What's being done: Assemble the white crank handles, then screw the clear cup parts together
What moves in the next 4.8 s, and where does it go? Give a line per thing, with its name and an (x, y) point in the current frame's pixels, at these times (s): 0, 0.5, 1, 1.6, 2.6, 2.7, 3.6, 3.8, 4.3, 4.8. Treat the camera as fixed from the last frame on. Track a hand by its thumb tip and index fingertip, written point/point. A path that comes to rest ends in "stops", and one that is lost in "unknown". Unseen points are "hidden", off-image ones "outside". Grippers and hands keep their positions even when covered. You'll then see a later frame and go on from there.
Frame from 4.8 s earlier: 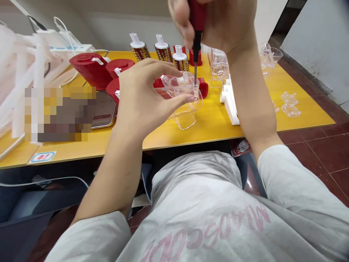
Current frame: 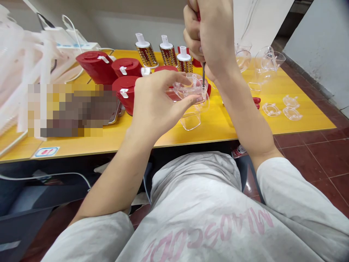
red and black screwdriver: hidden (198, 23) (202, 54) (205, 73) (203, 74) (204, 73) (221, 58) (231, 46) (217, 55) (223, 51)
clear plastic cup assembly: (190, 99) (190, 97) (179, 99) (179, 98) (181, 98) (181, 98) (175, 100) (176, 99) (178, 96) (178, 97)
left hand: (197, 97)/(194, 83) (197, 97)/(195, 87) (185, 101)/(185, 88) (182, 96)/(183, 84) (185, 97)/(182, 86) (185, 97)/(182, 87) (172, 103)/(171, 72) (176, 104)/(175, 68) (178, 97)/(178, 69) (171, 102)/(168, 64)

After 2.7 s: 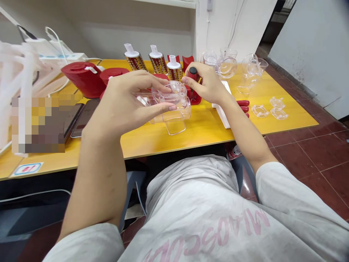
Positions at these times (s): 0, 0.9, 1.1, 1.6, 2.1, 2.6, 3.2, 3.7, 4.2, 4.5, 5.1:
red and black screwdriver: (193, 80) (208, 67) (215, 57) (204, 65) (208, 61) (211, 59) (210, 61) (208, 69) (208, 70) (208, 69) (197, 75)
left hand: (176, 105)/(173, 94) (163, 111)/(161, 81) (167, 111)/(164, 77) (169, 105)/(167, 79) (161, 110)/(158, 74) (158, 102)/(171, 90) (171, 104)/(166, 87) (168, 105)/(171, 81) (176, 110)/(172, 82) (178, 114)/(171, 83) (163, 107)/(161, 89)
right hand: (178, 77)/(188, 81) (210, 49)/(202, 54) (230, 42)/(206, 39) (223, 50)/(199, 37) (235, 41)/(215, 37) (237, 31)/(223, 36) (238, 36)/(223, 39) (234, 49)/(215, 52) (231, 45)/(213, 52) (225, 41)/(215, 50) (216, 61)/(205, 55)

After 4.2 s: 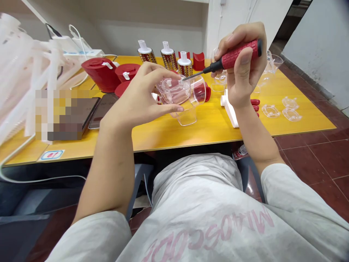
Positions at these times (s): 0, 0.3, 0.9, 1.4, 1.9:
red and black screwdriver: (221, 65) (221, 64) (211, 69) (212, 72) (217, 68)
left hand: (185, 106)/(183, 78) (188, 110)/(182, 79) (173, 103)/(172, 84) (175, 100)/(170, 94) (174, 101)/(170, 94)
right hand: (249, 38)/(227, 45) (243, 33)/(229, 43) (231, 55)/(220, 48) (229, 56)/(219, 54) (242, 34)/(223, 49)

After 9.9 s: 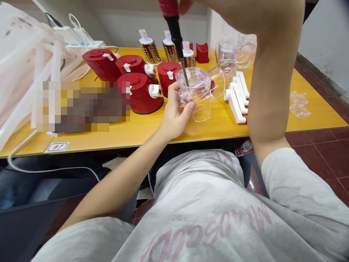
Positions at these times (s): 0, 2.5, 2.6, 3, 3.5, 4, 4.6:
red and black screwdriver: hidden hidden hidden hidden (170, 27) (171, 20) (164, 18)
left hand: (195, 107)/(188, 85) (199, 114)/(183, 73) (200, 115)/(186, 75) (155, 81)/(162, 51) (177, 77)/(179, 68) (173, 76)/(180, 63) (181, 72)/(183, 74)

